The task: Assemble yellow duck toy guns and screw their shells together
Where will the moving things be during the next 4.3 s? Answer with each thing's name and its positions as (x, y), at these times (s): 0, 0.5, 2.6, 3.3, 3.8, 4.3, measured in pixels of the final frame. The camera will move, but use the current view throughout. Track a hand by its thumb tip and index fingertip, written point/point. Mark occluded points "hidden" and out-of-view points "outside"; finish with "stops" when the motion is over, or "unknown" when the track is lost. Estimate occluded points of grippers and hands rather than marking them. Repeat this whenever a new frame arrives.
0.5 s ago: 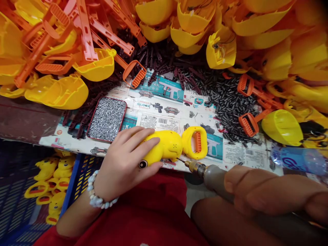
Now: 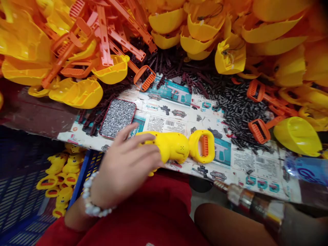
yellow duck toy gun: (172, 147) (160, 152) (164, 176) (171, 159) (147, 141) (148, 141)
left hand: (157, 159)/(161, 160) (150, 172)/(147, 131) outside/(156, 168) (162, 215)/(176, 202) (149, 172)/(145, 123) (141, 163)/(145, 125)

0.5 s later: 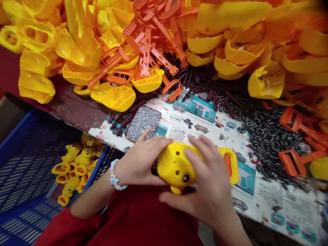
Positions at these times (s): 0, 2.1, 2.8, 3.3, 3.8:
yellow duck toy gun: (191, 165) (209, 194) (209, 177) (183, 153) (181, 153)
left hand: (173, 183)/(177, 142) outside/(210, 186) (202, 233)/(221, 225) (176, 182)/(182, 135) (169, 172)/(178, 136)

